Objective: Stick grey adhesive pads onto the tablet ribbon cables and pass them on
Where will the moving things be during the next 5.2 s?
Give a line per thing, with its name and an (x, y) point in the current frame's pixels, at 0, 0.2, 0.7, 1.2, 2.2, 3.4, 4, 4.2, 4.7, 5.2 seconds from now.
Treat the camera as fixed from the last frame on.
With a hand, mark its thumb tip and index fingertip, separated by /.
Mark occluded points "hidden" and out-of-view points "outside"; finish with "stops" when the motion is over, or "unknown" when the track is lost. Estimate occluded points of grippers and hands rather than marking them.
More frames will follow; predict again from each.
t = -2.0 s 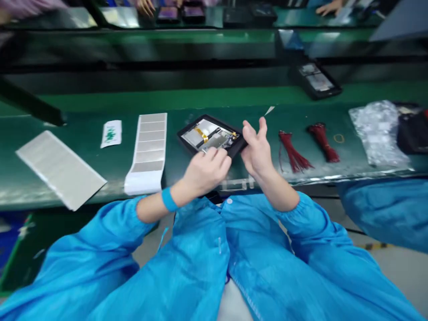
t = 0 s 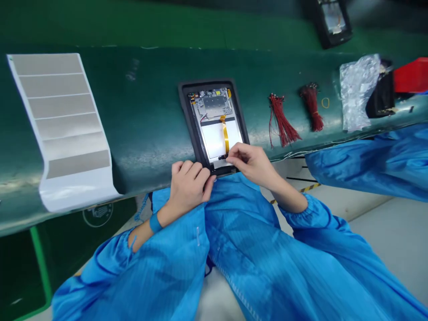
grey adhesive pad: (221, 163) (221, 159) (219, 160) (218, 160) (218, 160) (217, 156) (224, 154) stops
thin red wire: hidden hidden hidden hidden hidden hidden (293, 109) (277, 121) (232, 144) (237, 153)
left hand: (213, 174)/(206, 180) (211, 173)/(208, 170) (215, 171)/(219, 161) (216, 170)/(219, 160) (215, 171)/(220, 158) (210, 168)/(221, 156) (213, 153)/(219, 148) (231, 142)/(232, 117) (228, 140)/(225, 139) (212, 161)/(217, 151)
right hand: (227, 158)/(232, 162) (226, 155)/(230, 159) (228, 156)/(231, 159) (227, 157)/(228, 159) (228, 154)/(229, 153) (273, 124)/(269, 125) (295, 98)/(288, 107) (281, 110)/(270, 116) (237, 142)/(235, 134) (242, 154)/(243, 159)

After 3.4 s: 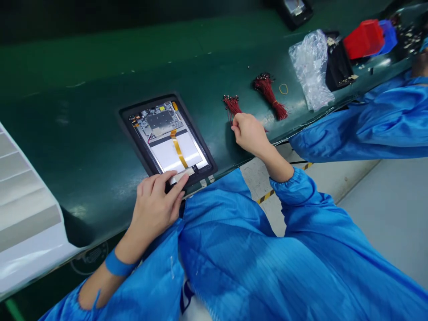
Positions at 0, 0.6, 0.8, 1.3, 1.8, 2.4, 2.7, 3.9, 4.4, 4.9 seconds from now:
open tablet in black tray: (167, 143) (169, 143) (164, 144) (164, 144) (164, 144) (164, 144) (164, 144) (175, 142) (176, 142) (162, 145)
thin red wire: hidden (241, 111) (219, 133) (182, 167) (200, 169) (203, 167) (203, 166) hidden hidden hidden
left hand: (178, 191)/(186, 175) (169, 180)/(175, 172) (182, 166)/(174, 140) (176, 165)/(177, 163) (173, 186)/(176, 174) (189, 187)/(199, 178) (192, 186)/(199, 176) (141, 119)/(124, 114) (139, 121)/(124, 116) outside
right hand: (236, 126)/(233, 127) (239, 101)/(237, 110) (215, 124)/(214, 129) (181, 167)/(182, 157) (204, 169)/(209, 172) (210, 169)/(212, 172) (209, 168)/(212, 170) (205, 163)/(205, 167) (205, 163)/(205, 167) (204, 178)/(202, 171)

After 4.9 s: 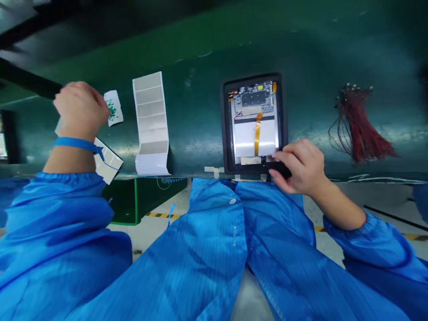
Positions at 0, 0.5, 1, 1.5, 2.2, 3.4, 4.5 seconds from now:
open tablet in black tray: (254, 123) (237, 34) outside stops
curled sheet of grey adhesive pads: (151, 122) (151, 122) (163, 124) (148, 115) (158, 121) (161, 125) (161, 125)
left hand: (106, 92)/(94, 95) (107, 118)/(110, 111) (159, 154)/(138, 142) (152, 154)/(136, 133) unknown
right hand: (268, 171)/(270, 163) (258, 82)/(266, 77) (174, 141)/(177, 139) (161, 147)/(169, 129) (170, 142)/(173, 124) (176, 142)/(176, 127) (179, 142)/(176, 128)

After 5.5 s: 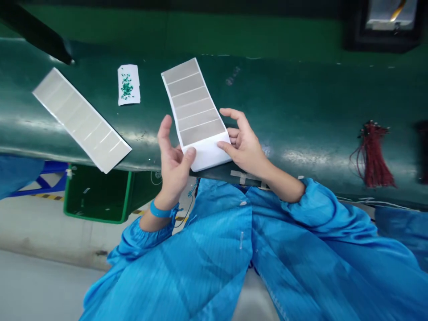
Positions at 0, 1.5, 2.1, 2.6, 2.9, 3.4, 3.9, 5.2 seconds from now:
curled sheet of grey adhesive pads: (195, 113) (207, 139) (206, 142) (207, 137) (192, 129) (184, 125) (181, 123) (181, 123)
grey adhesive pad: hidden (212, 139) (207, 139) (213, 142) (216, 134) (228, 120) (227, 114) (200, 53)
left hand: (195, 151)/(170, 118) (189, 138)/(185, 142) (191, 137)/(188, 145) (193, 133)/(190, 141) (183, 128)/(179, 127) (172, 146)/(158, 122) (208, 140)/(202, 144) outside
right hand: (213, 145)/(217, 115) (224, 132)/(218, 134) (225, 142)/(218, 140) (226, 138)/(226, 143) (229, 125)/(229, 131) (239, 112)/(242, 120) (247, 108)/(248, 118) (198, 104)/(196, 52)

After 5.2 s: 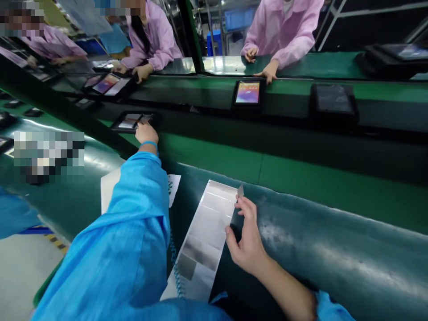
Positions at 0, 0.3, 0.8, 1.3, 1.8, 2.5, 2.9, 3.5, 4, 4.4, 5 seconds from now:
open tablet in black tray: (135, 122) (151, 130) (285, 215) outside outside outside outside outside outside outside outside
grey adhesive pad: (240, 191) (257, 191) (371, 211) outside outside outside outside outside outside outside outside
grey adhesive pad: hidden hidden hidden hidden hidden (288, 304) (292, 314) outside hidden hidden hidden
left hand: (158, 129)/(148, 121) (183, 135)/(170, 111) (275, 272)/(297, 240) outside/(270, 270) outside/(294, 316) outside outside outside outside outside outside
right hand: (230, 229)/(238, 200) (232, 224)/(250, 195) (314, 195)/(347, 187) (380, 248)/(399, 188) outside outside outside outside outside outside outside

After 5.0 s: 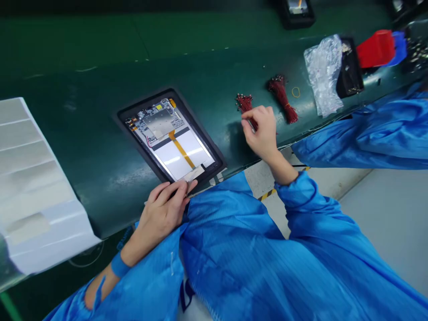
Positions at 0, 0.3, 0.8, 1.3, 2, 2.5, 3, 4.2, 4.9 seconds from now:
open tablet in black tray: (171, 143) (171, 141) (170, 144) (165, 144) (165, 144) (165, 144) (170, 143) (186, 143) (148, 102)
grey adhesive pad: hidden hidden (166, 169) (176, 166) (187, 163) (202, 163) (17, 44) (47, 49) outside
thin red wire: hidden hidden (240, 121) (202, 166) (201, 166) hidden hidden hidden hidden
left hand: (185, 198)/(188, 184) (179, 196)/(181, 181) (179, 197)/(164, 174) (184, 195)/(173, 171) (189, 194)/(183, 170) (196, 188)/(199, 169) (128, 133)/(43, 72) (116, 103)/(42, 60) outside
right hand: (240, 125)/(235, 125) (237, 107)/(236, 110) (228, 123)/(224, 124) (209, 166)/(211, 169) (204, 169)/(207, 170) (207, 166)/(205, 167) (209, 155)/(209, 152) (214, 157)/(209, 152) (175, 145)/(170, 146)

